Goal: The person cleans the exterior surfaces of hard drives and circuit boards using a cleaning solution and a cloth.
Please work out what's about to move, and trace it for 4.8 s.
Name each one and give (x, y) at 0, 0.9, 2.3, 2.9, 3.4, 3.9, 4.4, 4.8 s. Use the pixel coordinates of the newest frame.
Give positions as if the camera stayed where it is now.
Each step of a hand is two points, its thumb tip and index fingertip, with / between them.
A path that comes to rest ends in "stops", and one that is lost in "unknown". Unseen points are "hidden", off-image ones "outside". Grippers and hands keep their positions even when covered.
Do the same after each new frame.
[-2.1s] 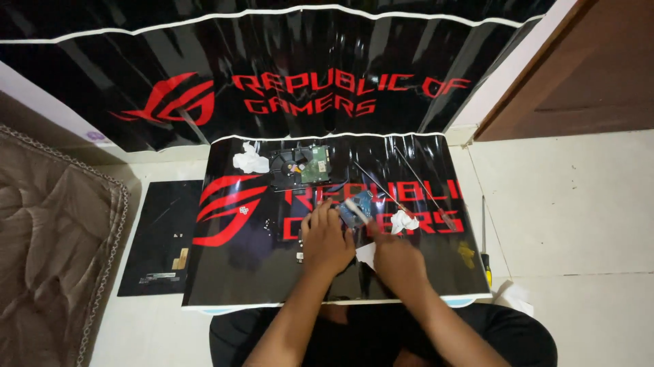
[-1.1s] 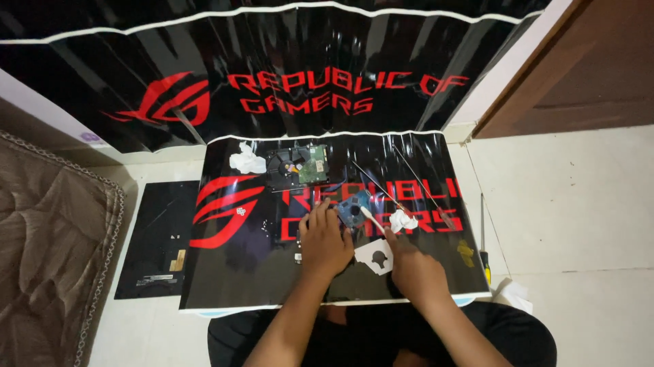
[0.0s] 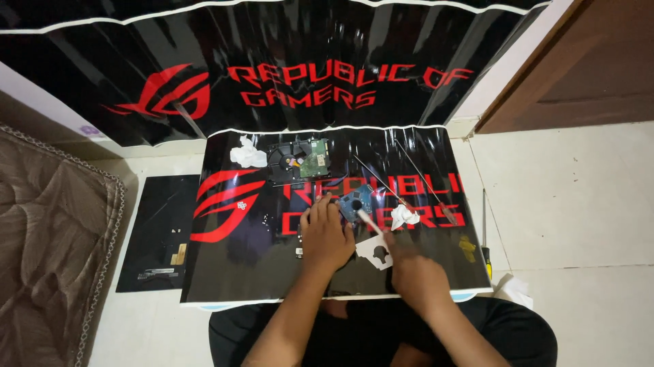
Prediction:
white and pink toothbrush: (383, 236) (368, 228) (385, 226) (383, 234) (369, 225) (365, 234) (361, 230) (361, 226)
right hand: (401, 262)/(389, 233) (379, 248)/(368, 225) (400, 249)/(389, 228) (399, 256)/(387, 231) (380, 244)/(370, 223) (379, 258)/(370, 229) (372, 255)/(364, 222) (373, 246)/(366, 222)

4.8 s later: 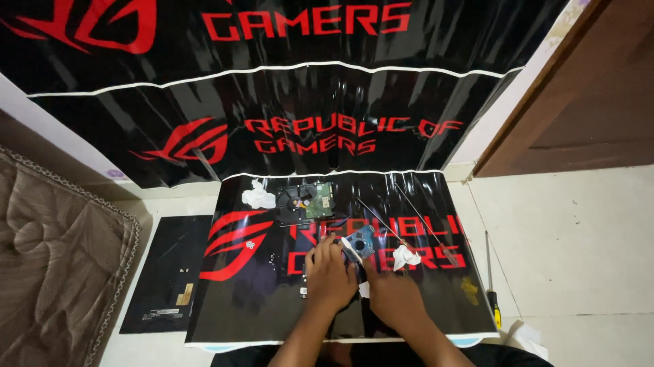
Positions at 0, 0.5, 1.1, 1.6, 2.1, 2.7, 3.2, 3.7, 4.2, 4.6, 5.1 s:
white and pink toothbrush: (365, 266) (370, 272) (375, 264) (395, 250) (373, 269) (389, 250) (376, 268) (395, 262) (387, 279) (409, 261) (427, 281)
left hand: (352, 266)/(341, 247) (353, 267)/(341, 248) (353, 265)/(344, 248) (353, 264)/(344, 249) (353, 264)/(342, 246) (353, 264)/(343, 247) (355, 264)/(343, 246) (355, 264)/(343, 246) (355, 264)/(342, 245) (357, 263)/(335, 234) (363, 261)/(349, 235)
right hand: (377, 287)/(370, 262) (381, 297)/(371, 267) (387, 283)/(381, 265) (400, 275)/(390, 255) (388, 288)/(380, 259) (393, 275)/(387, 257) (389, 285)/(380, 260) (400, 286)/(394, 262) (399, 299)/(392, 274) (416, 286)/(410, 260) (443, 315)/(438, 284)

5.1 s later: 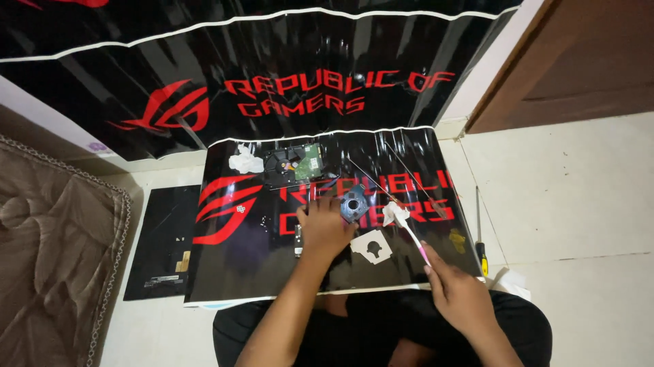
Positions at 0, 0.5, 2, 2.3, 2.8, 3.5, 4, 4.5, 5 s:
blue-green circuit board: (354, 205) (347, 187) stops
white and pink toothbrush: (416, 241) (420, 242) (380, 209) (378, 208) (371, 207) (367, 208) (377, 204) (369, 206) (363, 205)
left hand: (352, 224)/(337, 200) (335, 198)/(340, 198) (351, 201)/(346, 190) (345, 205)/(338, 186) (346, 203)/(332, 181) (345, 204)/(333, 182) (344, 206)/(331, 182) (346, 204)/(334, 181) (350, 205)/(338, 181)
right hand: (432, 272)/(427, 243) (432, 271)/(428, 243) (389, 233)/(381, 213) (385, 230)/(379, 212) (379, 229)/(375, 217) (378, 224)/(370, 204) (383, 224)/(370, 198) (378, 222)/(362, 201) (377, 222)/(360, 197)

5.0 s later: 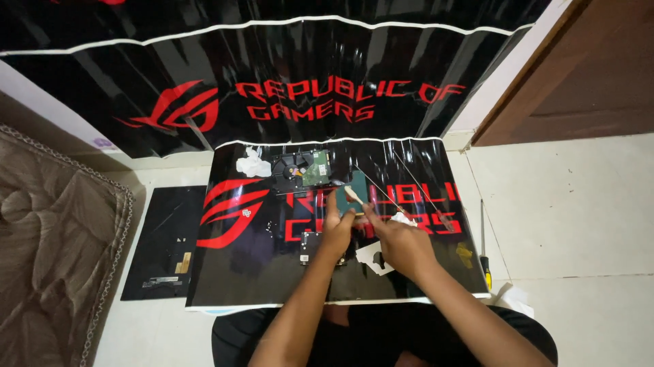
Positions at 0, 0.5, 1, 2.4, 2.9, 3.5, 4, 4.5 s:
blue-green circuit board: (353, 195) (354, 196) (354, 199) (354, 209) (355, 217) stops
white and pink toothbrush: (371, 213) (373, 212) (378, 211) (404, 221) (380, 219) (381, 219) (381, 216) (373, 222)
left hand: (357, 212)/(346, 189) (356, 213)/(346, 190) (355, 211)/(345, 186) (361, 205)/(353, 201) (364, 210)/(360, 205) (363, 211)/(359, 207) (363, 212)/(360, 211) (334, 202)/(346, 195)
right hand: (385, 230)/(368, 205) (387, 228)/(373, 213) (391, 228)/(373, 206) (401, 243)/(393, 219) (386, 236)/(370, 214) (384, 238)/(371, 219) (387, 236)/(371, 213) (376, 245)/(369, 233)

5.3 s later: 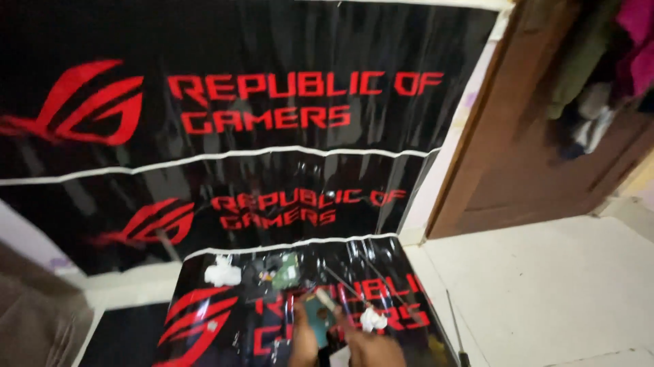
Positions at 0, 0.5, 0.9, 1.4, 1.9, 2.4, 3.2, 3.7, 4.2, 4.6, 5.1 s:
white and pink toothbrush: (343, 320) (350, 314) (354, 310) (349, 307) (347, 313) (342, 319) (347, 313) (351, 311) (341, 318) (349, 308) (338, 321)
left hand: (295, 309)/(313, 296) (300, 291)/(318, 279) (300, 301)/(319, 289) (300, 303)/(317, 290) (302, 303)/(321, 290) (304, 305)/(324, 291) (299, 309)/(315, 294) (305, 307)/(322, 292) (301, 307)/(320, 289) (305, 304)/(321, 290) (306, 303)/(318, 289)

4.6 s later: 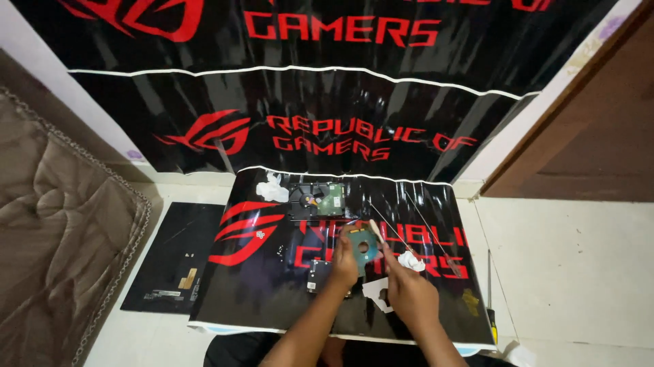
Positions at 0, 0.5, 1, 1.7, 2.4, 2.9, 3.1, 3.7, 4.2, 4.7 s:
white and pink toothbrush: (386, 251) (374, 260) (370, 264) (377, 255) (390, 248) (370, 263) (379, 257) (378, 263) (385, 254) (375, 262)

